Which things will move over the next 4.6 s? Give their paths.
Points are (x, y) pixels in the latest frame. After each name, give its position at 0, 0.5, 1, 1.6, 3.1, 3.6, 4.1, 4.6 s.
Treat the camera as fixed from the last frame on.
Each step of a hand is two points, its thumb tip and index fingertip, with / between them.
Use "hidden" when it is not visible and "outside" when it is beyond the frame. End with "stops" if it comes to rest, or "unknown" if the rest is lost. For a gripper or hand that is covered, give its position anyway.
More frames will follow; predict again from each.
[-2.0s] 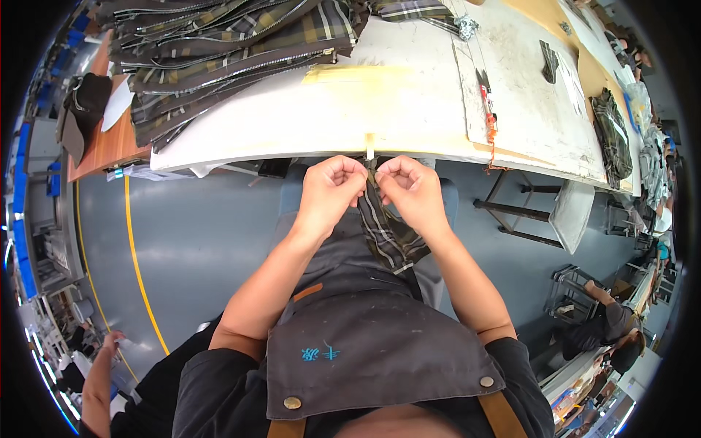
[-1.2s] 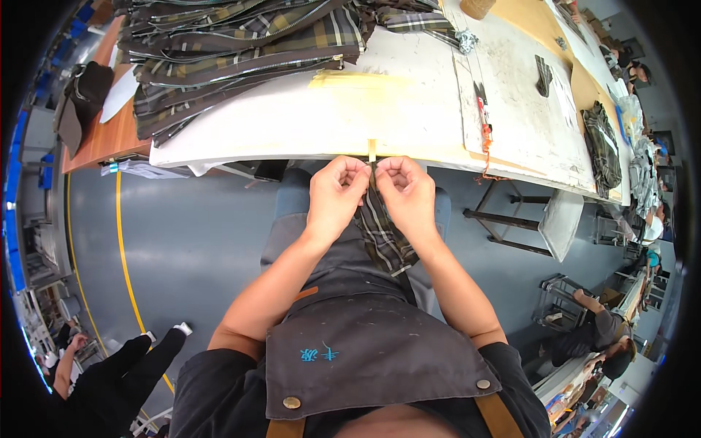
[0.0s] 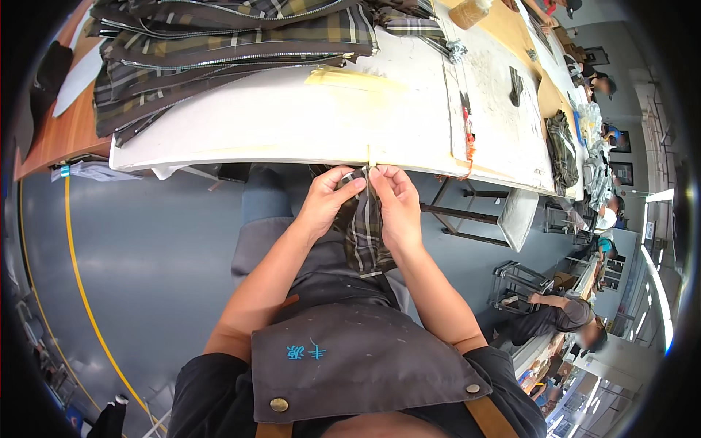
olive plaid fabric piece with zipper: (366, 228) (363, 225) (340, 237) (319, 269) (385, 256) (366, 266) (382, 266) (399, 281)
left hand: (361, 180)/(364, 174) (354, 180)/(354, 177) (325, 260)/(324, 244) (340, 283)/(373, 247) (352, 242)/(386, 230) (338, 247)/(387, 230) (403, 259)/(424, 254) (419, 325)/(406, 271)
right hand: (376, 169)/(375, 169) (380, 175)/(371, 176) (368, 267)/(374, 255) (406, 301)/(411, 286) (442, 255)/(450, 242) (421, 263)/(404, 236) (400, 284)/(407, 251) (457, 306)/(471, 294)

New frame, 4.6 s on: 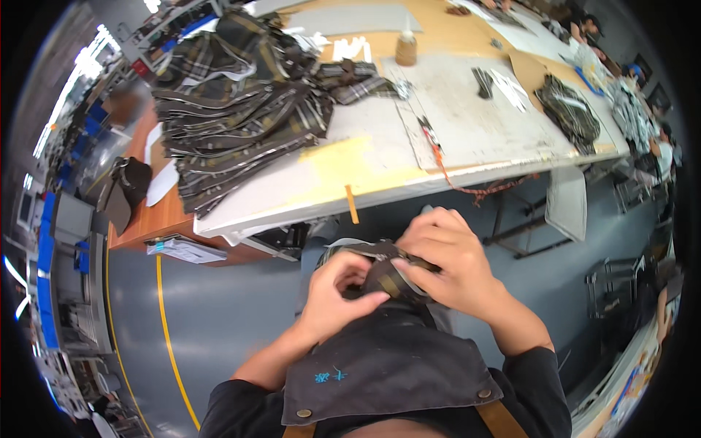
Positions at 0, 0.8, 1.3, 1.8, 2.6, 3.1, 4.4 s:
olive plaid fabric piece with zipper: (386, 276) (200, 48) (204, 69) (204, 69) (204, 69) (204, 69) hidden
olive plaid fabric piece with zipper: (568, 111) (568, 111) (566, 108) (613, 62) (432, 264) (379, 269) (382, 261)
left hand: (380, 294)/(368, 256) (180, 61)/(177, 30) (191, 106)/(188, 93) unknown
right hand: (401, 268)/(408, 254) (255, 45)/(256, 34) (557, 106)/(565, 108) (625, 77)/(622, 78) (436, 250)/(442, 217) (408, 263)/(404, 251) (402, 260)/(403, 254)

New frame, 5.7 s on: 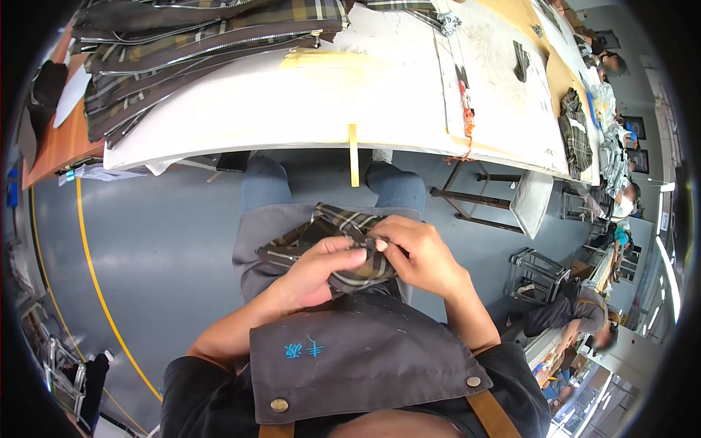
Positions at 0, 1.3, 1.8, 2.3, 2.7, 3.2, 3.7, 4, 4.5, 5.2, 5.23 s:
olive plaid fabric piece with zipper: (334, 246) (330, 220) (340, 214) (344, 199) (344, 207) (349, 211) (356, 211) (343, 196) (343, 204) (354, 214) (353, 214)
left hand: (359, 257)/(375, 247) (345, 191)/(354, 194) (339, 186)/(349, 190) (344, 170)/(353, 177) (345, 158)/(343, 172) (347, 183)/(343, 183) (349, 189)/(348, 180) (334, 188)/(333, 178) (339, 189)/(340, 177) (347, 189)/(347, 184) (347, 189)/(348, 184)
right hand: (384, 243)/(373, 231) (376, 193)/(374, 197) (370, 192)/(370, 193) (366, 196)/(375, 189) (360, 209)/(367, 189) (362, 202)/(366, 185) (363, 193)/(365, 191) (354, 194)/(358, 192) (354, 198)/(358, 193) (364, 194)/(365, 194) (363, 195)/(365, 194)

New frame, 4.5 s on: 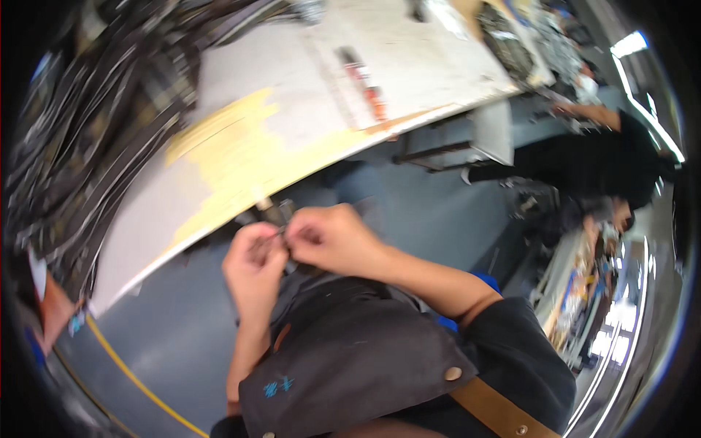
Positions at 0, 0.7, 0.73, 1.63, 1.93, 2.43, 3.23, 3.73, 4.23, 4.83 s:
olive plaid fabric piece with zipper: (287, 254) (301, 257) (301, 258) (300, 260) (301, 260) (300, 260) (300, 256) (302, 254) (302, 253) (301, 245)
left hand: (278, 241)/(272, 231) (284, 237)/(283, 232) (285, 237)/(283, 232) (285, 244)/(287, 245) (283, 239)/(285, 240) (283, 236)/(281, 235) (279, 228)/(277, 229) (277, 220)/(274, 222) (276, 220)/(276, 224) (274, 217)/(271, 197)
right hand: (293, 244)/(295, 237) (300, 235)/(302, 234) (301, 236)/(302, 234) (296, 239)/(299, 234) (297, 238)/(299, 233) (293, 229)/(297, 223) (289, 221)/(290, 218) (290, 218)/(291, 214) (285, 209)/(286, 205) (281, 202)/(285, 202)

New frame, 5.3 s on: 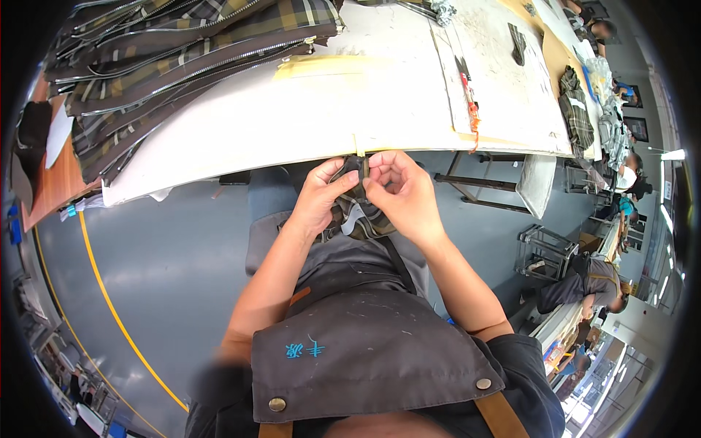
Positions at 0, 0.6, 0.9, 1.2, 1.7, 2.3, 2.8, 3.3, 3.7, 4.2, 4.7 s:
olive plaid fabric piece with zipper: (364, 211) (364, 212) (364, 213) (362, 213) (372, 241) (408, 288) (405, 293) (416, 299) (417, 283) (420, 285) (423, 288)
left hand: (357, 175)/(360, 162) (355, 175)/(356, 167) (354, 173)/(355, 167) (353, 173)/(351, 171) (354, 237)/(351, 236) (377, 303)/(395, 272) (375, 291)/(394, 258) (382, 292)/(400, 263) (396, 287)/(405, 275) (399, 273)/(411, 269) (392, 271)/(414, 252)
right hand: (366, 181)/(370, 170) (363, 154)/(364, 162) (370, 158)/(366, 166) (364, 159)/(364, 164) (390, 251)/(397, 247) (425, 290)/(439, 284) (417, 298)/(422, 286) (426, 293)/(442, 277) (433, 286)/(457, 290) (430, 290)/(450, 296) (420, 289)/(436, 269)

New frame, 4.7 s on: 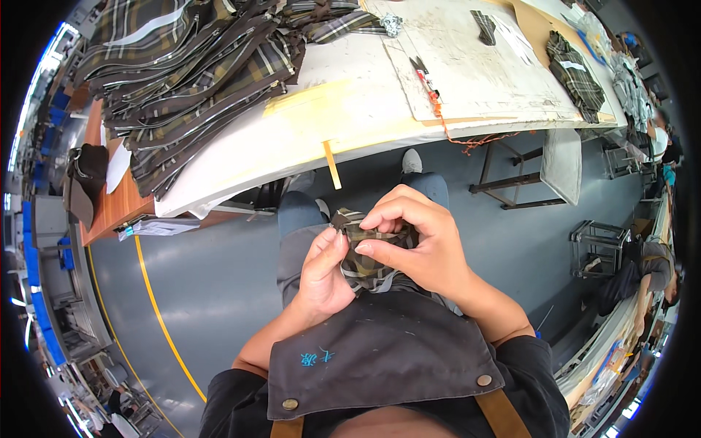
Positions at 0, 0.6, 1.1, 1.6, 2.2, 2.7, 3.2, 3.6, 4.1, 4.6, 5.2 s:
olive plaid fabric piece with zipper: (370, 250) (370, 243) (373, 248) (372, 245) (365, 258) (376, 266) (361, 260) (300, 252) (287, 276) (331, 278) (345, 265)
left hand: (337, 233)/(364, 220) (345, 234)/(366, 229) (343, 235)/(372, 222) (339, 240)/(357, 227) (319, 255)/(344, 232) (322, 243)/(356, 211) (311, 275)/(318, 227) (297, 308)/(294, 284) (250, 280)/(239, 240) (316, 286)/(309, 253) (321, 280)/(314, 256)
right hand: (365, 248)/(371, 226) (359, 252)/(362, 227) (364, 249)/(361, 222) (392, 245)/(393, 222) (397, 250)/(392, 236) (362, 252)/(346, 233) (358, 281)/(355, 262) (230, 235)/(233, 219) (247, 283)/(275, 253) (296, 244)/(313, 235) (292, 200)/(307, 198)

